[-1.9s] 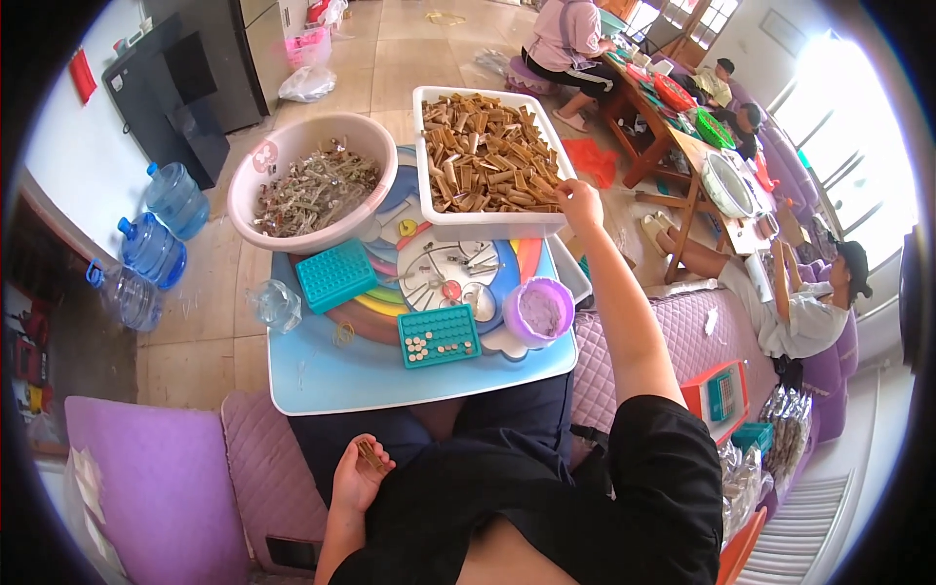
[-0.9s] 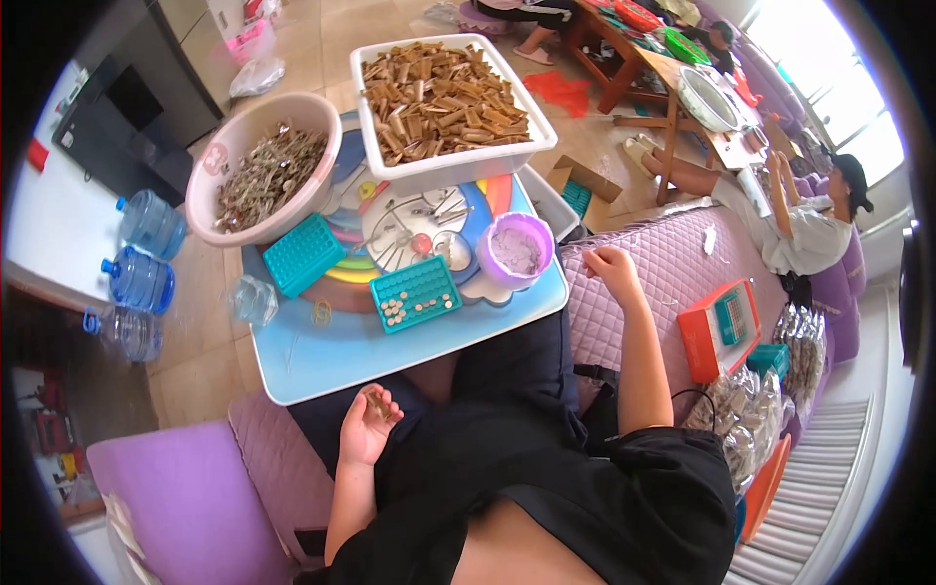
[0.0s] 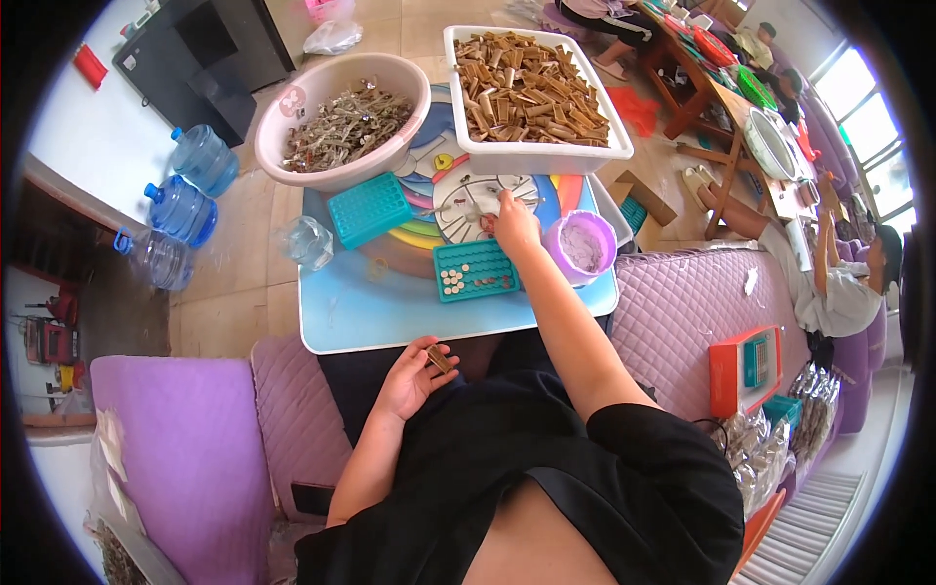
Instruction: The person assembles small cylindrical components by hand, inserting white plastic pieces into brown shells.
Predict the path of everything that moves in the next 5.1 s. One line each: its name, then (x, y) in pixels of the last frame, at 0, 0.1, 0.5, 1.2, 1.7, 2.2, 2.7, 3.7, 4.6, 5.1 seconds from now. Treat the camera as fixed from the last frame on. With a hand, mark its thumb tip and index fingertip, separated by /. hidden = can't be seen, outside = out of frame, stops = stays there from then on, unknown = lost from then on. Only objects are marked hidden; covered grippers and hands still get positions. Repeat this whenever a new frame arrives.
brown half shell: (437, 358) (437, 359) (439, 359) (443, 321) (442, 330) (444, 329) (452, 317) stops
thin bundled wire with metal end: hidden hidden hidden (488, 351) (487, 354) (482, 370) (485, 378) (489, 378) hidden hidden
left hand: (419, 352)/(432, 340) (419, 353)/(432, 341) (419, 348)/(433, 338) (460, 311)/(460, 300) (459, 316)/(463, 312) (436, 317)/(441, 298) (457, 326)/(455, 299) (462, 330)/(461, 306) (440, 310)/(442, 291) (439, 312)/(446, 303)
right hand: (495, 213)/(500, 198) (495, 214)/(502, 198) (506, 203)/(507, 188) (474, 320)/(471, 299) (476, 326)/(471, 304) (479, 316)/(479, 302) (471, 320)/(473, 317) (471, 323)/(472, 311) (474, 328)/(467, 294) (475, 324)/(470, 296)

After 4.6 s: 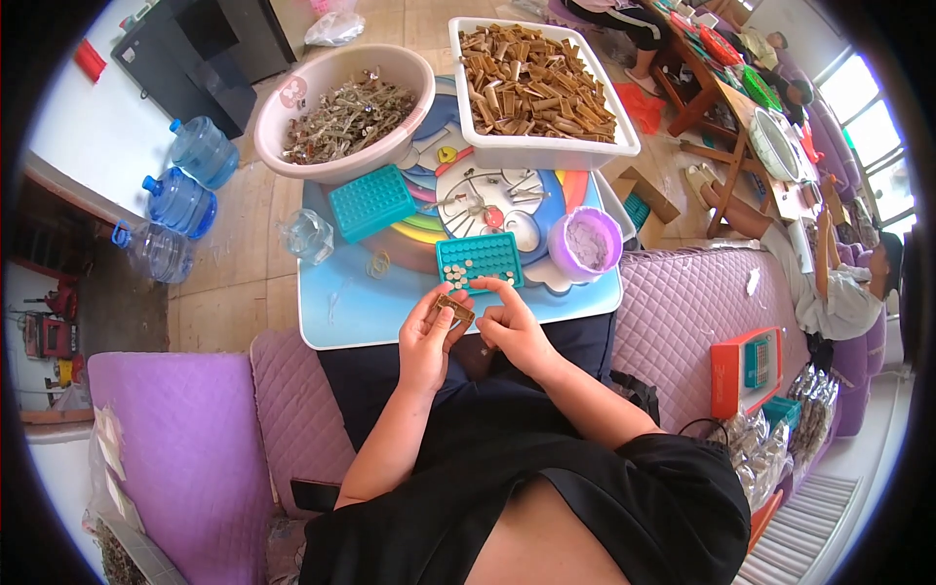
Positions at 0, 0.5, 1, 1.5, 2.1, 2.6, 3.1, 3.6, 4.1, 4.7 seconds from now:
brown half shell: (455, 309) (458, 313) (455, 317) (446, 320) (451, 315) (454, 311) (462, 316) stops
thin bundled wire with metal end: hidden hidden hidden (476, 342) (475, 345) (462, 350) (464, 351) stops
small white plastic piece: hidden hidden (509, 279) (509, 279) (509, 279) (509, 279) (509, 279) (509, 279) (508, 274) (468, 305)
left hand: (445, 306)/(448, 286) (444, 307)/(452, 298) (453, 321)/(445, 308) (435, 316)/(432, 309) (437, 310)/(445, 294) (443, 307)/(445, 291) (451, 310)/(457, 295) (457, 314)/(462, 300) stops
right hand: (479, 324)/(473, 290) (480, 321)/(476, 292) (472, 326)/(465, 304) (490, 294)/(484, 287) (494, 280)/(492, 272) (484, 283)/(485, 275) (471, 310)/(465, 300) (467, 311)/(460, 305) (512, 274)/(506, 266) (479, 307)/(479, 296)

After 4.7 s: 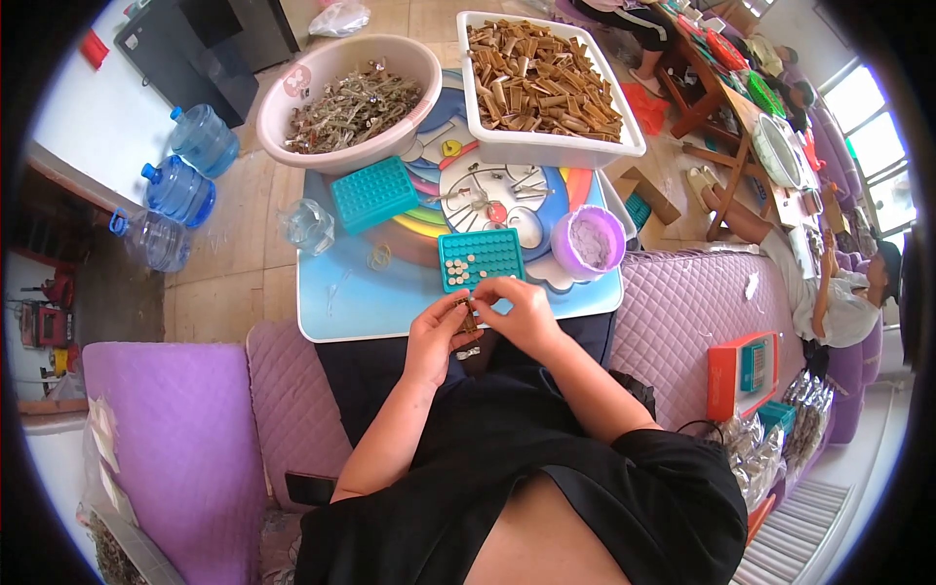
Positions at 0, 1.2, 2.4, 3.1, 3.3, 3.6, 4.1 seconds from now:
brown half shell: (468, 314) (466, 308) (439, 303) (479, 258) (493, 255) (511, 265) (510, 251)
brown half shell: hidden hidden hidden (534, 172) (535, 231) (526, 254) (518, 251)
thin bundled wire with metal end: (468, 352) (474, 341) (453, 343) (498, 307) (498, 308) (507, 311) (519, 295)
small white plastic piece: (471, 300) (470, 301) (433, 296) (470, 247) (481, 242) (502, 254) hidden
left hand: (461, 307)/(467, 293) (463, 313)/(462, 289) (426, 304)/(431, 286) (463, 253)/(470, 235) (476, 252)/(483, 229) (495, 264)/(499, 238) (514, 269)/(512, 236)
right hand: (481, 303)/(482, 291) (469, 301)/(472, 286) (519, 101)/(524, 103) (533, 192)/(532, 170) (538, 253)/(532, 229) (527, 280)/(529, 246) (523, 278)/(528, 252)

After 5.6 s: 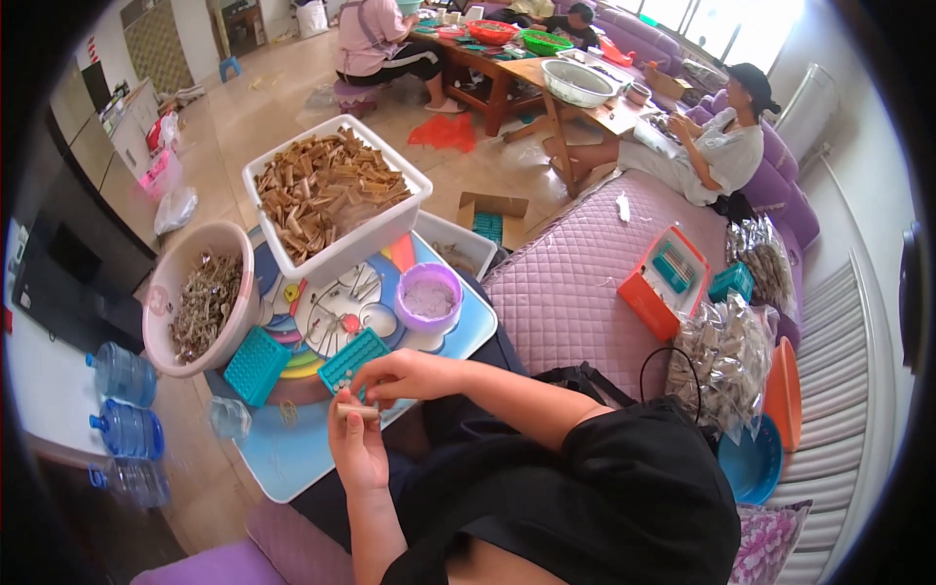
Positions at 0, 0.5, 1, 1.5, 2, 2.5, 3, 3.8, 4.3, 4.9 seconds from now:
brown half shell: (358, 414) (392, 394) (394, 410) (373, 432) (381, 413) (366, 396) (364, 391) (379, 393) (383, 396) (394, 407)
brown half shell: (360, 411) (394, 391) (396, 408) (375, 430) (383, 411) (368, 395) (367, 390) (382, 392) (386, 395) (397, 406)
thin bundled wire with metal end: hidden (448, 381) (420, 421) (399, 451) (404, 444) (401, 440) (398, 435) (399, 445) (402, 447) (393, 443)
small clear plastic ring: hidden hidden hidden hidden (408, 327) (385, 373) (379, 369) (376, 380) hidden hidden
left hand: (349, 414)/(343, 390) (406, 398)/(390, 370) (404, 406)/(393, 390) (391, 428)/(393, 427) (396, 408)/(401, 408) (388, 380)/(382, 378) (379, 381)/(383, 381) (376, 393)/(389, 384) (382, 396)/(395, 385) (385, 401)/(418, 391)
right hand: (372, 399)/(353, 389) (404, 399)/(380, 366) (416, 353)/(401, 344) (438, 293)/(436, 291) (413, 318)/(419, 313) (401, 375)/(392, 372) (392, 374)/(391, 368) (390, 382)/(386, 376) (395, 384)/(389, 376) (400, 392)/(389, 383)

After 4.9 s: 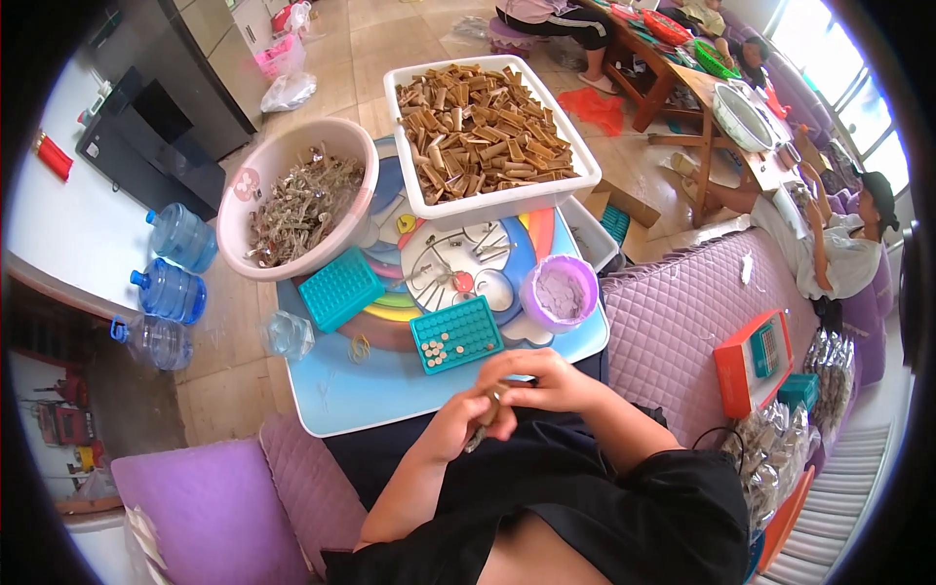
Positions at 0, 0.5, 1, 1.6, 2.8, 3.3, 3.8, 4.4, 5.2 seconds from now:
brown half shell: (491, 402) (610, 262) hidden hidden hidden hidden hidden hidden hidden
brown half shell: (494, 402) (610, 261) hidden hidden hidden hidden hidden hidden hidden
brown half shell: hidden hidden hidden hidden (396, 433) (399, 435) (405, 407) (422, 379) (436, 390)
thin bundled wire with metal end: hidden hidden hidden hidden hidden hidden (436, 287) (470, 388) (503, 420)
left hand: (486, 394)/(520, 392) (398, 465)/(367, 441) (379, 482)/(328, 453) (371, 475)/(334, 446) (375, 423)/(383, 409) (380, 426)/(389, 414) (397, 383)/(407, 366) (453, 359)/(452, 352) (474, 377)/(470, 362)
right hand: (505, 390)/(496, 376) (617, 253)/(612, 260) (554, 135)/(555, 132) (474, 174)/(478, 163) (450, 244)/(464, 243) (460, 231)/(464, 238) (457, 305)/(456, 309) (475, 376)/(472, 360) (496, 365)/(489, 372)

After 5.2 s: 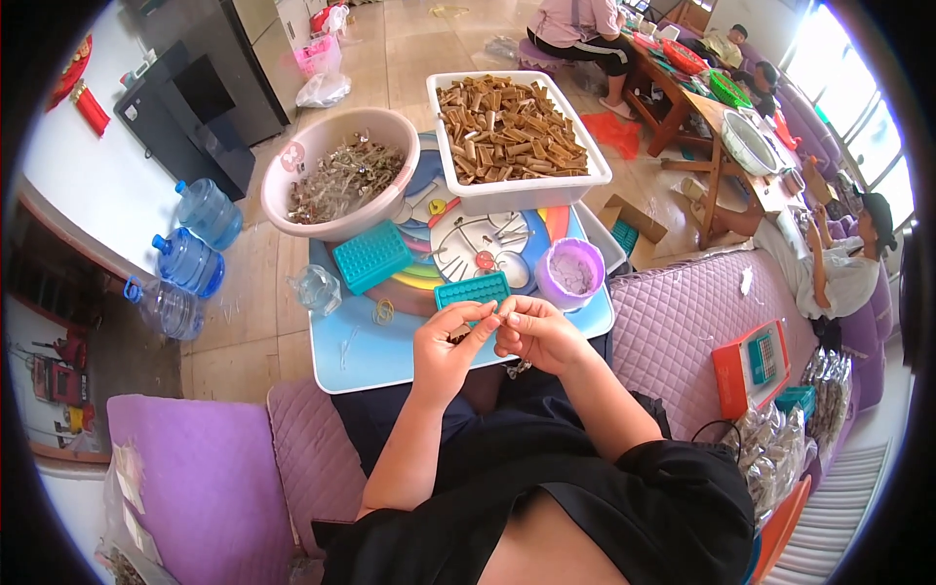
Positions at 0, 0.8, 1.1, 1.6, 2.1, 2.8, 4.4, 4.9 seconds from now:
brown half shell: (458, 332) (457, 310) (472, 309) (487, 337) (468, 315) (428, 335) hidden (431, 343)
thin bundled wire with metal end: (516, 366) (498, 377) (507, 382) (523, 382) (511, 359) (454, 363) hidden (456, 367)
left hand: (494, 321)/(490, 310) (462, 315)/(470, 289) (470, 318)/(467, 288) (486, 345)/(488, 314) (462, 312)/(463, 288) (430, 338)/(420, 329) unknown
right hand: (514, 312)/(507, 319) (502, 314)/(507, 296) (494, 317)/(496, 310) (494, 342)/(488, 315) (491, 331)/(488, 290) (479, 316)/(474, 307) (471, 326)/(468, 321) (464, 328)/(462, 320)

